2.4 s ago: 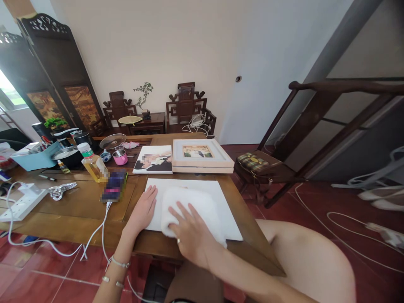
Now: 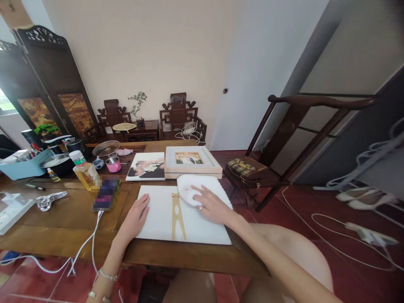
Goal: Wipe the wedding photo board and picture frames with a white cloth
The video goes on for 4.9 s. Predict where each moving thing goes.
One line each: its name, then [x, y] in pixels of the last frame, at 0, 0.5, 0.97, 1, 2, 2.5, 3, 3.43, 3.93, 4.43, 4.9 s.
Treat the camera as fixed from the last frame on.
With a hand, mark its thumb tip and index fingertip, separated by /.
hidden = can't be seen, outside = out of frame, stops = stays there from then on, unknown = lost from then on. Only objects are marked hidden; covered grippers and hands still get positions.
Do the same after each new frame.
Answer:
white cloth: [203, 192] [220, 240] [204, 190] [203, 190] [189, 196] [186, 212] [181, 226] [175, 193] [170, 226] [165, 187] [192, 189]
left hand: [149, 207]/[153, 198] [149, 207]/[153, 198] [149, 207]/[152, 197] [149, 207]/[152, 197] [149, 207]/[152, 197] [149, 207]/[152, 197] [149, 207]/[152, 198] [150, 206]/[153, 197] [144, 199]/[149, 193] [151, 207]/[157, 202] [151, 208]/[155, 201]
right hand: [204, 208]/[192, 205] [236, 279]/[218, 279] [201, 203]/[192, 200] [202, 204]/[192, 201] [183, 217]/[173, 211] [185, 236]/[173, 231] [168, 254]/[159, 245] [164, 210]/[157, 203] [167, 258]/[158, 258] [152, 199]/[150, 196] [189, 195]/[182, 195]

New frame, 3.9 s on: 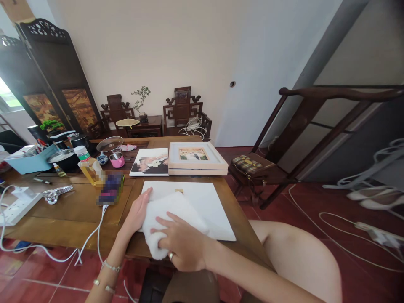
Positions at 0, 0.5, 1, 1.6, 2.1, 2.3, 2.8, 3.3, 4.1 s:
white cloth: [174, 221] [168, 184] [196, 185] [222, 225] [211, 195] [224, 232] [204, 188] [196, 222] [185, 227]
left hand: [147, 195]/[152, 189] [154, 202]/[160, 198] [154, 204]/[158, 197] [154, 204]/[159, 196] [154, 204]/[158, 196] [154, 204]/[158, 196] [154, 204]/[159, 196] [154, 204]/[158, 196] [153, 203]/[156, 193]
right hand: [171, 253]/[161, 252] [155, 195]/[153, 192] [193, 192]/[185, 192] [234, 250]/[217, 247] [211, 210]/[201, 210] [232, 258]/[216, 258] [196, 200]/[190, 200] [196, 251]/[182, 249] [178, 258]/[168, 250]

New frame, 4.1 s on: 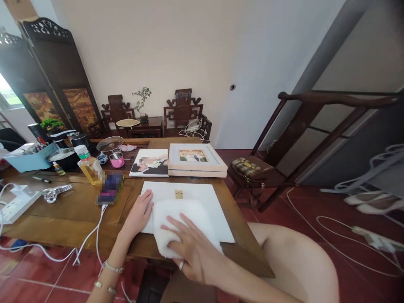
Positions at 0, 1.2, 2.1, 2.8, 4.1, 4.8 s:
white cloth: [185, 228] [178, 191] [164, 187] [217, 197] [220, 227] [199, 234]
left hand: [153, 203]/[156, 194] [148, 196]/[152, 190] [152, 199]/[156, 193] stops
right hand: [177, 259]/[167, 250] [162, 202]/[158, 199] [149, 186]/[150, 188] [209, 209]/[203, 208] [212, 242]/[209, 244] [194, 260]/[182, 260]

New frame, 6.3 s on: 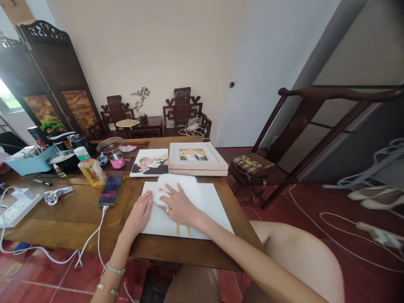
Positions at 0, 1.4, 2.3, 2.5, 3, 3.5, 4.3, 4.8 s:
white cloth: [178, 192] [182, 194] [217, 199] [224, 225] [208, 190] [224, 233] [203, 228] [190, 192]
right hand: [163, 207]/[159, 204] [168, 202]/[168, 205] [206, 202]/[201, 200] [217, 239]/[209, 237] [197, 195]/[195, 190] [219, 253]/[215, 251] [193, 241]/[185, 243] [180, 200]/[178, 200]

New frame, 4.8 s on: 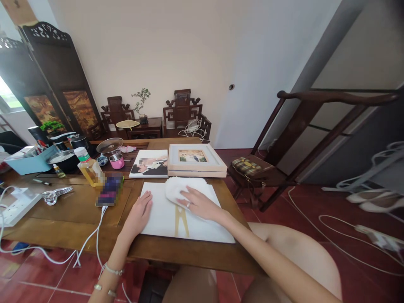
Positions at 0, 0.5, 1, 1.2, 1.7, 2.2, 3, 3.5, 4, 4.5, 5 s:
white cloth: [189, 193] [189, 231] [178, 191] [168, 216] [179, 193] [179, 187] [215, 211] [212, 209] [206, 201] [198, 232] [187, 190]
left hand: [152, 202]/[155, 196] [152, 202]/[156, 196] [149, 199]/[152, 191] [143, 195]/[147, 187] [152, 201]/[154, 195] stops
right hand: [179, 201]/[176, 202] [180, 258]/[171, 256] [161, 202]/[158, 202] [154, 240]/[151, 238] [164, 193]/[165, 198] [165, 181]/[164, 184] [208, 215]/[203, 210] [206, 218]/[202, 213] [195, 197]/[192, 199] [195, 258]/[187, 261] [179, 203]/[172, 202]

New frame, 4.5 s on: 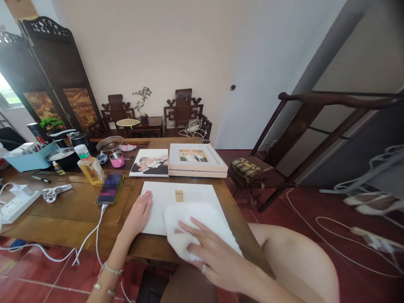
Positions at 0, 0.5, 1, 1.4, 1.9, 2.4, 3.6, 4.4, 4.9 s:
white cloth: [199, 231] [188, 190] [187, 219] [180, 192] [181, 211] [166, 210] [216, 193] [206, 186] [221, 229]
left hand: [152, 201]/[156, 196] [152, 200]/[156, 195] [152, 201]/[156, 196] [152, 201]/[155, 195] [151, 201]/[155, 196] [140, 195]/[145, 185] [152, 201]/[156, 196] stops
right hand: [196, 257]/[187, 260] [179, 203]/[173, 201] [187, 248]/[176, 245] [169, 209]/[162, 203] [172, 232]/[165, 224] [155, 233]/[149, 229] [209, 198]/[202, 194] [203, 192]/[196, 192] [223, 248]/[215, 251]

